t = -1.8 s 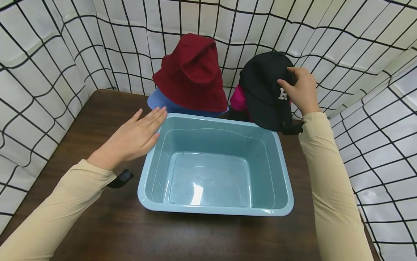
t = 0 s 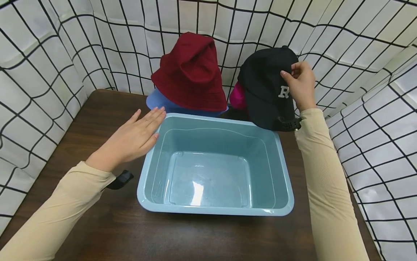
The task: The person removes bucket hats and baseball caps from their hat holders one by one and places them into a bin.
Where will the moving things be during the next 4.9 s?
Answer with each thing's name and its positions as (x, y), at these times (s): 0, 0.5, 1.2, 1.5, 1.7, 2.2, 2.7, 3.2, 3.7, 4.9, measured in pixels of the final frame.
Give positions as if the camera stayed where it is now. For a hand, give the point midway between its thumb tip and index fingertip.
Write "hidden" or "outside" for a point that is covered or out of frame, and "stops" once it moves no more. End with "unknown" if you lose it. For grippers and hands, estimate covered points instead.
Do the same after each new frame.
black baseball cap with white R: (267, 86) (271, 82) (275, 80) (276, 78) (277, 76) (278, 74) (281, 69) (276, 76) (270, 86) (251, 118)
right hand: (277, 71) (281, 68) (286, 66) (288, 64) (288, 64) (291, 61) (297, 57) (292, 63) (285, 73) (263, 103)

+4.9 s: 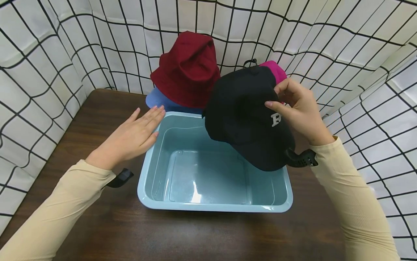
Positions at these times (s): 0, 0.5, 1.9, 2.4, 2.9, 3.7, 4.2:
black baseball cap with white R: (250, 116) (238, 131) (210, 164) (210, 167) (210, 173) (208, 175) (207, 175)
right hand: (262, 101) (248, 117) (217, 157) (212, 161) (207, 167) stops

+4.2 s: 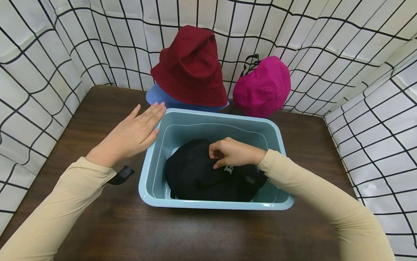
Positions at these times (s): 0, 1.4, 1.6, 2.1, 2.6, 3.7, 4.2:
right hand: (207, 164) (204, 166) (202, 167) (201, 167) (204, 162) (213, 144) (220, 140)

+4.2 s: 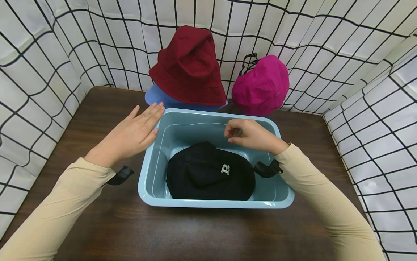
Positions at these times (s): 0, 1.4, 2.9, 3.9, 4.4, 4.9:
right hand: (219, 139) (238, 126) (254, 110) (262, 100) (267, 97) (270, 93)

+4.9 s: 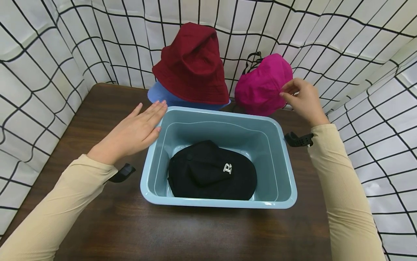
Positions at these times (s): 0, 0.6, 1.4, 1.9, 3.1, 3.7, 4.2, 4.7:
magenta cap with black strap: (264, 85) (264, 85) (264, 85) (264, 85) (269, 84) (273, 84) (278, 83) (283, 78)
right hand: (274, 92) (273, 87) (267, 85) (267, 86) (284, 68) (274, 71) (281, 67) (288, 59)

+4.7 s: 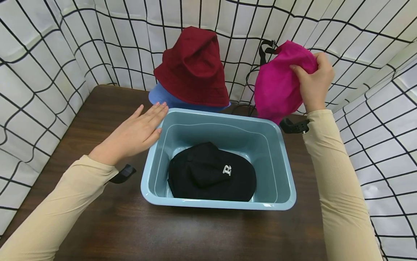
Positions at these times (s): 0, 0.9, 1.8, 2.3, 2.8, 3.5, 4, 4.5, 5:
magenta cap with black strap: (282, 81) (279, 84) (279, 80) (285, 72) (284, 69) (275, 93) (258, 115) (245, 136) (239, 149)
right hand: (287, 62) (283, 64) (289, 61) (298, 53) (299, 50) (286, 61) (266, 88) (247, 109) (234, 122)

